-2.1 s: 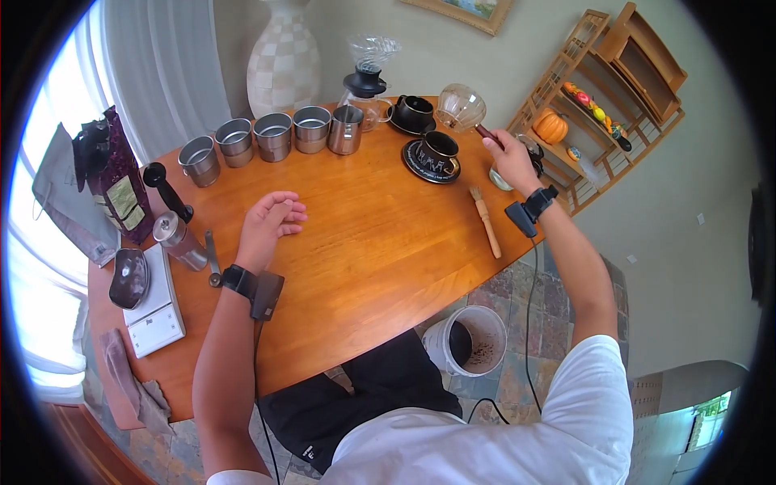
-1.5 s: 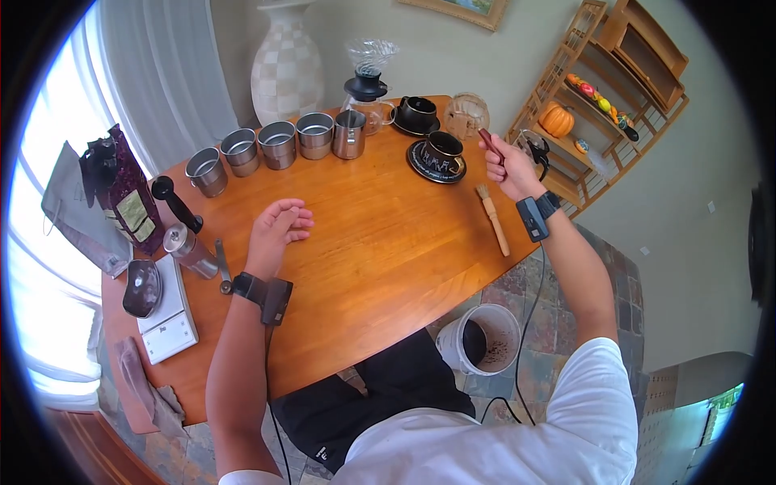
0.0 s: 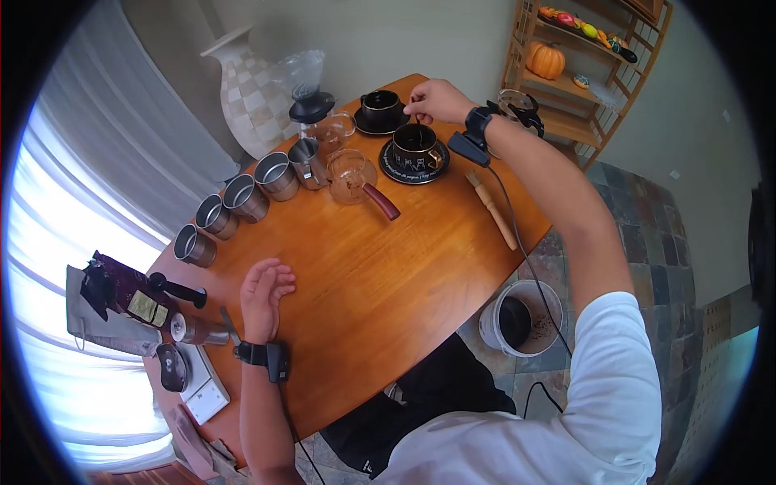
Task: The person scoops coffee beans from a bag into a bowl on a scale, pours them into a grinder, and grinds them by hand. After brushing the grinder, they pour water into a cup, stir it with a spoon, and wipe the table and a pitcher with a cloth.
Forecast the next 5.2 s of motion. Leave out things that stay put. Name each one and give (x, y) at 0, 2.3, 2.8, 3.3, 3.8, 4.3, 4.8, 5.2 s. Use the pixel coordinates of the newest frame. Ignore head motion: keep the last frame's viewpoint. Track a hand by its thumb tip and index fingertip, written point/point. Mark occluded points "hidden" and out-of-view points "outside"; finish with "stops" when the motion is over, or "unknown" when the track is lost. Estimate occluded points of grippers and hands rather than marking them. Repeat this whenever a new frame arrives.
steel grinder body with brown sleeve: (189, 330) (189, 330) (189, 330) (189, 330) (189, 330) (189, 330) (203, 318) (251, 299)
round metal grinder lid: (177, 327) (177, 327) (177, 327) (177, 327) (177, 327) (177, 327) (192, 313) (241, 291)
steel grinder catch cup: (215, 335) (215, 335) (215, 335) (215, 335) (215, 335) (215, 335) (234, 326) (281, 312)
metal grinder crank handle: (230, 327) (230, 327) (230, 327) (230, 327) (230, 327) (223, 329) (303, 271) (295, 287)
left hand: (269, 269)/(276, 261) (269, 269)/(277, 261) (268, 270)/(276, 262) (267, 273)/(274, 263) (257, 273)/(262, 261) (170, 340)/(136, 334) (220, 314)/(186, 306) (275, 309)/(256, 286)
right hand: (405, 112)/(414, 115) (424, 115)/(439, 123) (429, 112)/(443, 121) (433, 112)/(444, 109) (340, 35)/(352, 24) (237, 367)/(232, 345) (326, 266)/(328, 259) (258, 307)/(262, 269)

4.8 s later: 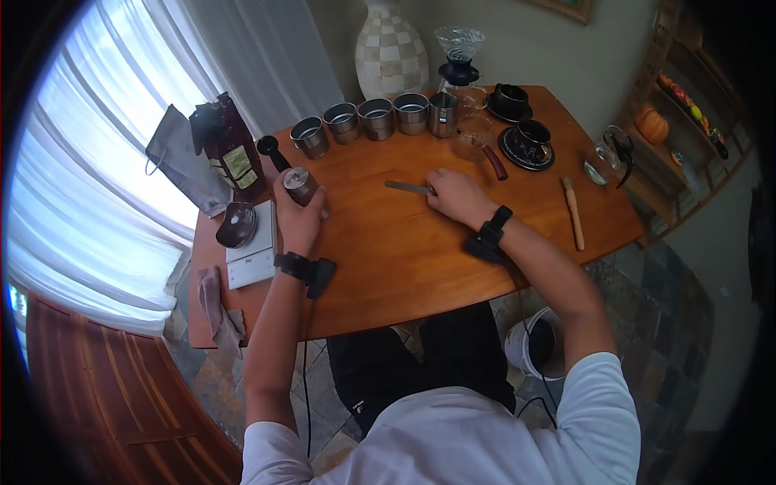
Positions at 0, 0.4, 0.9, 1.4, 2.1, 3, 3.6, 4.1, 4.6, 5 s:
steel grinder body with brown sleeve: (302, 188) (358, 188) (363, 202) (353, 197) (327, 189) (328, 188) (324, 186) (330, 189) stops
round metal grinder lid: (296, 178) (355, 177) (359, 193) (385, 155) (378, 197) stops
steel grinder catch cup: (320, 212) (372, 217) hidden hidden (345, 216) hidden hidden hidden hidden hidden
wooden-handled brush: (574, 213) (574, 213) (574, 213) (574, 213) (574, 213) (579, 190) (326, 139) (337, 151) (342, 157) (340, 162)
left hand: (323, 189)/(293, 171) (379, 203)/(368, 179) (379, 225)/(375, 199) (378, 213)/(362, 191) (354, 195)/(340, 182) (354, 194)/(337, 181) (348, 190)/(326, 170) (352, 193)/(331, 174) (354, 197)/(336, 175) (356, 198)/(337, 175)
right hand: (431, 193)/(435, 189) (375, 187)/(389, 162) (347, 206)/(356, 185) (393, 135)/(372, 151) (374, 218)/(377, 183) (580, 205)/(584, 196) (320, 151)/(321, 142) (329, 158)/(337, 152) (330, 173)/(341, 165) (326, 175)/(335, 166)

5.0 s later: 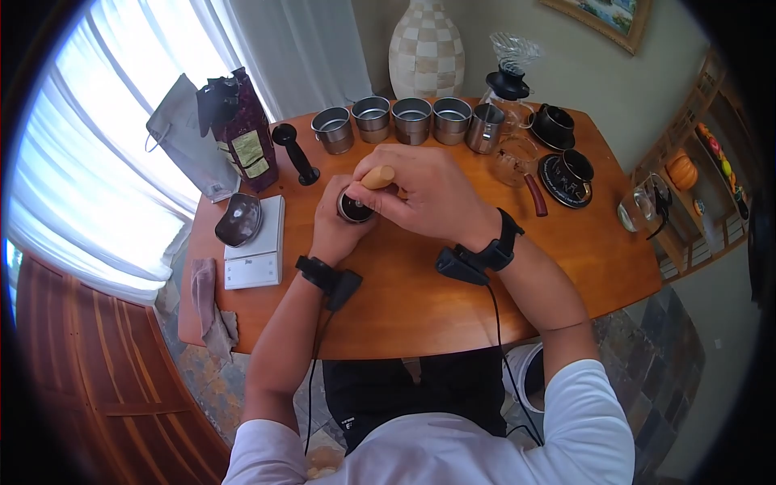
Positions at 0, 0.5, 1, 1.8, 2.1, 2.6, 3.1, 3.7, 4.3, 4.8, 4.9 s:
wooden-handled brush: (373, 181) (383, 194) (373, 198) (382, 177) (384, 184) (382, 176) (374, 177) (394, 158) (373, 180) (366, 190) (368, 183)
left hand: (380, 214)/(362, 184) (376, 209)/(357, 180) (375, 208)/(360, 178) (387, 224)/(374, 184) (380, 214)/(365, 183) (374, 210)/(360, 179) (373, 209)/(358, 177) (370, 205)/(350, 177) stops
right hand: (354, 196)/(366, 185) (371, 207)/(375, 195) (356, 217)/(360, 197) (361, 203)/(370, 193) (363, 201)/(373, 191) (359, 197)/(371, 187) (356, 199)/(368, 189) (377, 167)/(387, 163) (362, 192)/(380, 186) (357, 199)/(362, 186) (356, 198)/(363, 186)

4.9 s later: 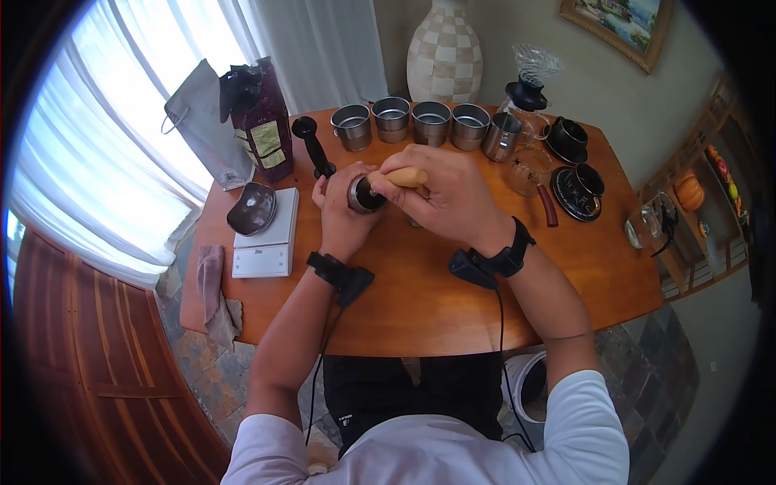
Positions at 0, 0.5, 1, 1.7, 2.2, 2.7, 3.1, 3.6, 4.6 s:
steel grinder body with brown sleeve: (365, 194) (368, 195) (371, 197) (373, 196) (370, 193) (345, 180) (349, 184) (370, 207) (373, 208)
steel grinder catch cup: hidden hidden hidden hidden hidden (357, 220) (363, 223) (388, 244) (392, 237)
wooden-handled brush: (399, 179) (401, 174) (400, 175) (435, 138) (409, 147) (413, 158) (431, 221) (427, 214) (427, 214)
left hand: (385, 203)/(369, 173) (387, 205)/(370, 173) (390, 208)/(371, 173) (396, 207)/(373, 176) (395, 205)/(372, 177) (376, 186)/(357, 174) (367, 183)/(362, 174) (375, 216)/(391, 185) (397, 213)/(390, 190)
right hand: (380, 195)/(387, 183) (382, 190)/(394, 182) (381, 189)/(393, 183) (449, 128)/(444, 129) (419, 130)/(419, 134) (436, 167)/(433, 145) (438, 257)/(447, 213) (376, 260)/(370, 235) (375, 257)/(377, 235)

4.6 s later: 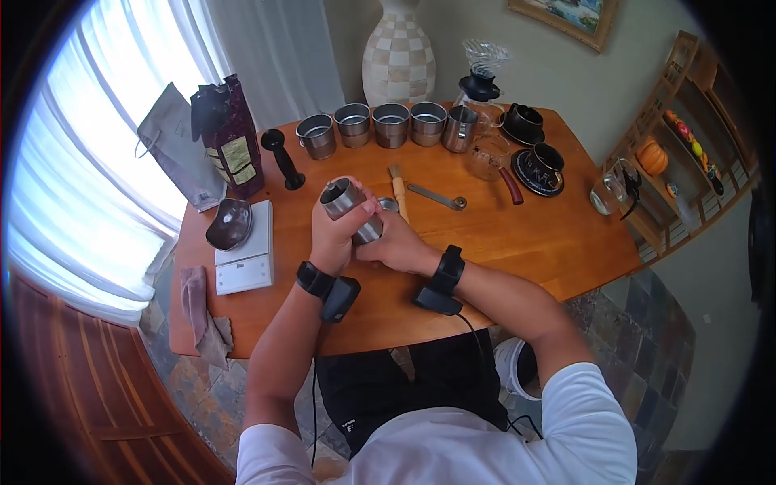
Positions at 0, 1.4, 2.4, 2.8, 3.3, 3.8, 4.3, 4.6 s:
steel grinder body with brown sleeve: (347, 205) (335, 201) (310, 180) (312, 178) (324, 181) (329, 181) (330, 180) (335, 181)
steel grinder catch cup: (367, 230) (362, 231) (365, 208) stops
wooden-handled brush: (399, 194) (399, 194) (409, 176) (416, 190) (434, 170) (428, 179) (437, 168) (443, 167)
left hand: (370, 205)/(360, 186) (334, 186)/(341, 178) (283, 175)/(306, 162) (284, 174)/(306, 161) (303, 178)/(319, 165) (311, 181)/(325, 170) stops
right hand: (354, 253)/(352, 232) (345, 250)/(347, 227) (395, 191)/(412, 171) (413, 203)/(418, 193) (425, 176)/(420, 165) (421, 180)/(411, 174) (427, 175)/(420, 170) (434, 164)/(422, 163)

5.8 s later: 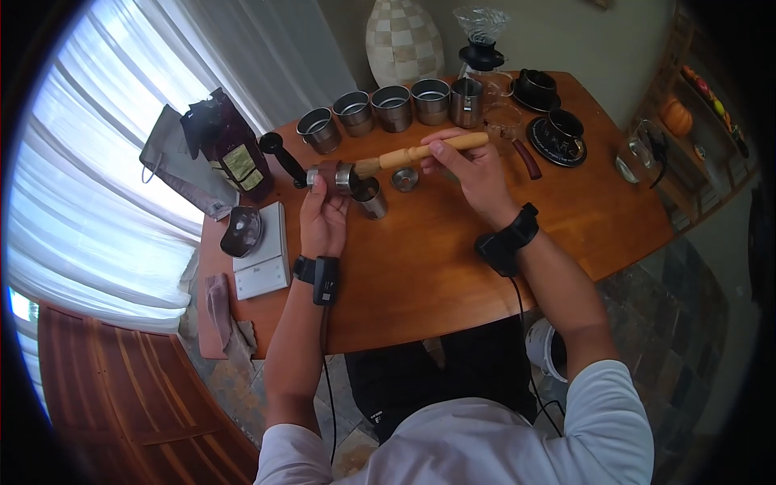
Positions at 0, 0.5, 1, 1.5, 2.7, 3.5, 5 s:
wooden-handled brush: (421, 152) (417, 158) (412, 164) (415, 163) (412, 162) (406, 160) (424, 150)
left hand: (314, 179)/(330, 167) (313, 179)/(330, 168) (317, 180)/(333, 169) (319, 180)/(333, 169) (313, 179)/(321, 168) (295, 179)/(315, 161) (298, 180)/(311, 164)
right hand: (431, 147)/(420, 147) (429, 148)/(420, 149) (422, 156)/(412, 155) (425, 150)/(415, 152) (418, 164)/(411, 160) (421, 161)/(410, 152) (427, 160)/(425, 143)

